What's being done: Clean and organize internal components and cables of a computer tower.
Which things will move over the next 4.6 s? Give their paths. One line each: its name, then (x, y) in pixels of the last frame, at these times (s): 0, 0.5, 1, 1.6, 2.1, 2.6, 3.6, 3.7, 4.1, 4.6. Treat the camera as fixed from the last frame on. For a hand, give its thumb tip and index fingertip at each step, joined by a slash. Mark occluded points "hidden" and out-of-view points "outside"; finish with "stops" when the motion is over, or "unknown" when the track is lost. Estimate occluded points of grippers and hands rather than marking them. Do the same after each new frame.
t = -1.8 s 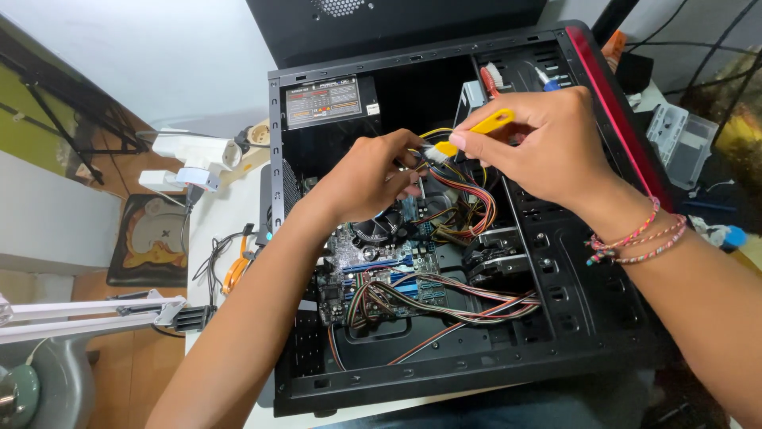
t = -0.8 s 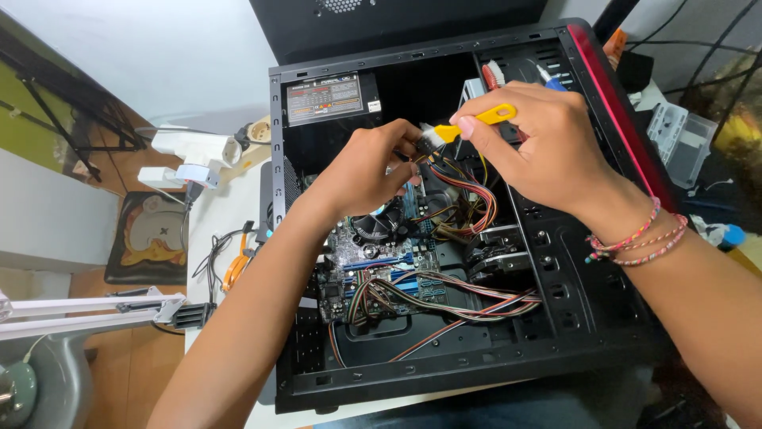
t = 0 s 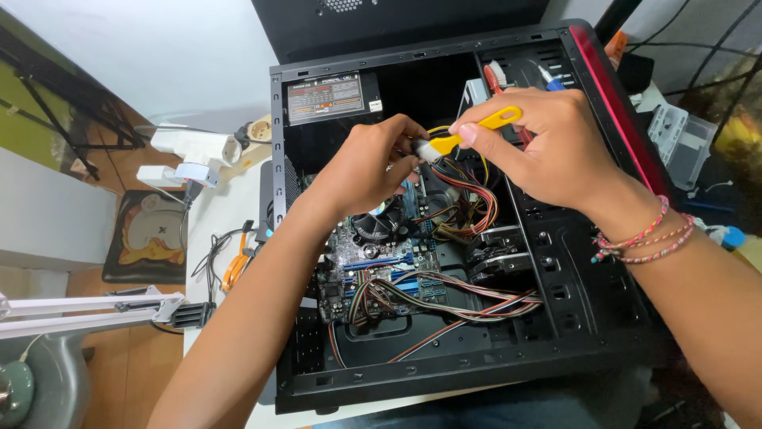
yellow cleaning brush: (469, 132) (469, 136) (472, 133) (478, 118) (472, 123) (487, 110) (486, 108) (476, 123) (483, 115) (482, 111)
power lead with black connector: (417, 147) (418, 147) (417, 146) (419, 144) (418, 150) (432, 156) (424, 139) (419, 139) (417, 135) (415, 130)
left hand: (410, 161)/(420, 139) (413, 163)/(420, 140) (417, 162)/(422, 140) (415, 159)/(420, 133) (413, 163)/(421, 129) (419, 166)/(430, 112) (412, 146)/(420, 122) (418, 146)/(425, 121) (404, 149)/(418, 133) (401, 135)/(412, 139)
right hand: (465, 131)/(461, 125) (467, 135)/(462, 131) (468, 133)/(463, 127) (474, 117)/(479, 113) (472, 123)/(469, 112) (484, 104)/(481, 96) (482, 104)/(478, 93) (474, 126)/(466, 115) (481, 111)/(478, 102) (479, 111)/(483, 103)

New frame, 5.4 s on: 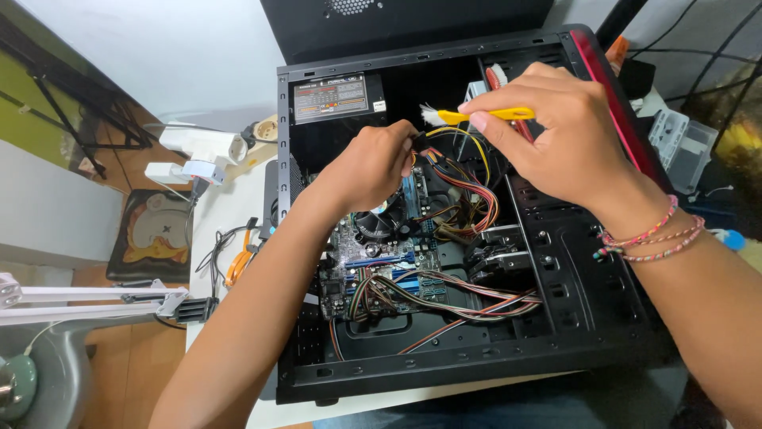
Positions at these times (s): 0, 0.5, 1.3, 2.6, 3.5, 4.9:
yellow cleaning brush: (479, 116) (484, 110) (487, 108) (487, 111) (458, 121) (476, 122)
power lead with black connector: (420, 141) (420, 136) (416, 131) (413, 122) (416, 128) (428, 147)
left hand: (404, 153)/(411, 145) (407, 148)/(415, 136) (411, 132)/(407, 139) (403, 130)/(413, 114) (413, 138)/(427, 114) (426, 165)/(426, 128)
right hand: (478, 120)/(477, 111) (485, 111)/(484, 96) (492, 105)/(482, 99) (489, 113)/(488, 96) (477, 126)/(461, 117) (484, 122)/(479, 110)

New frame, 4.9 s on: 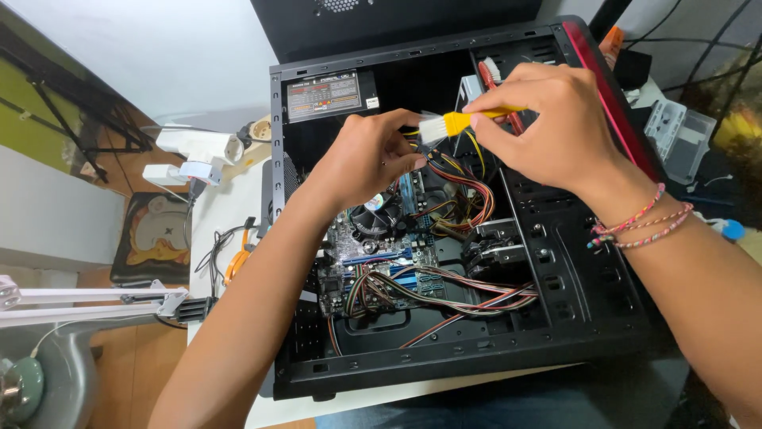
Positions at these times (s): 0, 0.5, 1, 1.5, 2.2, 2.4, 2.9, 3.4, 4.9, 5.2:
yellow cleaning brush: (469, 119) (479, 116) (462, 127) (466, 138) (485, 109) (468, 132) (477, 127) (485, 112) (535, 98) (533, 102)
power lead with black connector: (423, 145) (424, 145) (425, 147) (422, 152) (422, 138) (422, 142) (423, 138) (422, 132) (423, 121) (432, 111)
left hand: (420, 162)/(420, 126) (421, 163)/(432, 118) (417, 167)/(427, 97) (410, 170)/(426, 89) (415, 160)/(418, 84) (416, 159)/(421, 82) (414, 156)/(420, 82) (418, 154)/(422, 90) (419, 131)/(433, 106) (429, 129)/(428, 93)
right hand: (476, 119)/(472, 107) (482, 114)/(489, 105) (467, 129)/(475, 126) (466, 136)/(473, 134) (482, 112)/(485, 104) (464, 138)/(466, 125) (473, 134)/(473, 122) (485, 115)/(487, 110) (540, 107)/(536, 93) (533, 118)/(530, 107)

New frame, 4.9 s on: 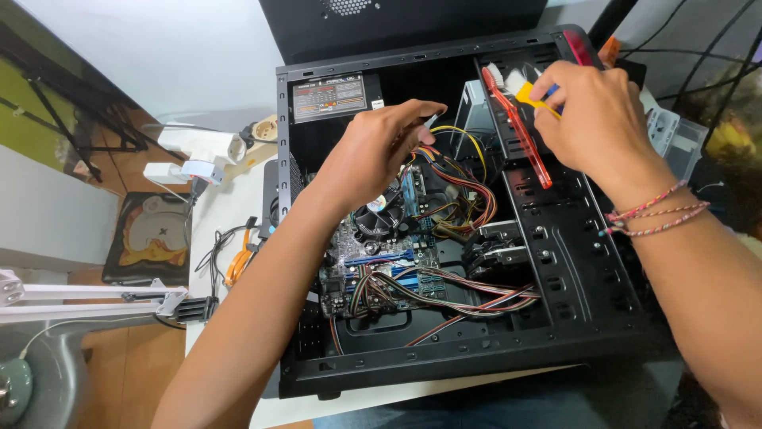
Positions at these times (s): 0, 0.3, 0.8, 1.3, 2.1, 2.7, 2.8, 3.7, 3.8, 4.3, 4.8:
yellow cleaning brush: (538, 101) (534, 106) (516, 100) stops
power lead with black connector: (430, 122) (440, 112) (444, 114) (454, 125) (411, 147) (411, 175) (413, 176) hidden hidden hidden hidden
multicolored power cable bundle with white connectors: (480, 199) (480, 199) (480, 199) (480, 199) (449, 197) (458, 186) (458, 184) (429, 165) (429, 161) (396, 143) (402, 149)
left hand: (425, 132)/(439, 107) (436, 130)/(436, 93) (441, 132)/(436, 88) (450, 149)/(446, 74) (399, 190)/(403, 168) (403, 205)/(405, 187) (404, 204)/(406, 188) (415, 189)/(427, 174) (412, 195)/(437, 179) (448, 192)/(463, 177) (438, 194)/(459, 178)
right hand: (543, 111)/(539, 97) (537, 121)/(533, 110) (493, 114)/(500, 93) (473, 142)/(463, 96) (435, 185)/(433, 124) (431, 152)/(436, 135) (427, 155)/(433, 143) (418, 113)/(406, 118) (420, 107)/(406, 112) (414, 96)/(385, 99) (410, 97)/(391, 95)

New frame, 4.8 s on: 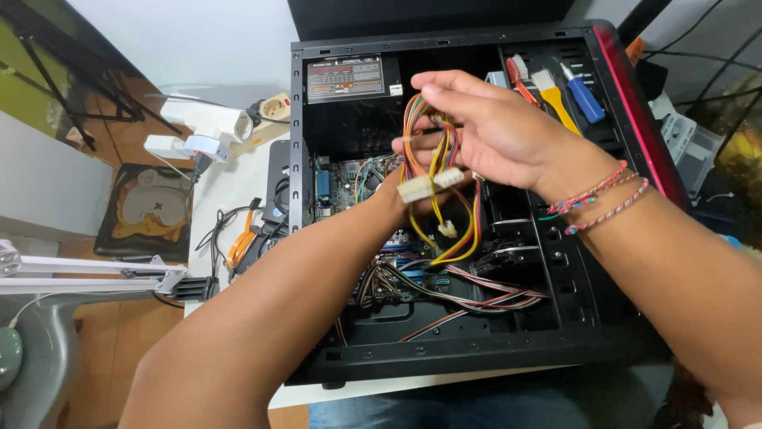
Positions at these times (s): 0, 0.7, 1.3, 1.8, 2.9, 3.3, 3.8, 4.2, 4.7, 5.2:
multicolored power cable bundle with white connectors: (429, 143) (389, 133) (373, 162) (415, 189) stops
black data cable: hidden hidden hidden (466, 133) (475, 141) (485, 140) (508, 185) stops
left hand: (447, 190)/(469, 174) (452, 214)/(469, 193) (458, 212)/(463, 195) (464, 158)/(458, 140) (407, 141)/(411, 141) (455, 164)/(443, 120) (485, 150)/(484, 126) (480, 160)/(483, 145) (484, 154)/(488, 137) (494, 147)/(489, 136)
right hand: (436, 90)/(414, 86) (392, 135)/(394, 85) (390, 162)/(362, 131) (471, 140)/(477, 122) (488, 143)/(487, 132) (493, 137)/(494, 122) (506, 133)/(502, 120) (546, 97)/(545, 95) (538, 118)/(540, 100) (559, 111)/(565, 95)

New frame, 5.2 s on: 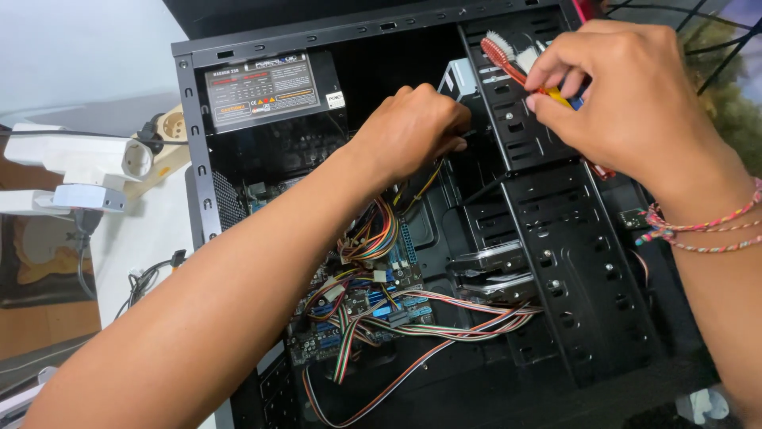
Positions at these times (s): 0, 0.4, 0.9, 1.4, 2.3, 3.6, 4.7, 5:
right hand: (537, 100)/(543, 79) (531, 120)/(532, 106) (516, 122)/(522, 112) (522, 121)/(519, 106) (520, 120)/(522, 107) (529, 145)/(513, 118) (529, 146)/(507, 116) (526, 141)/(509, 111)

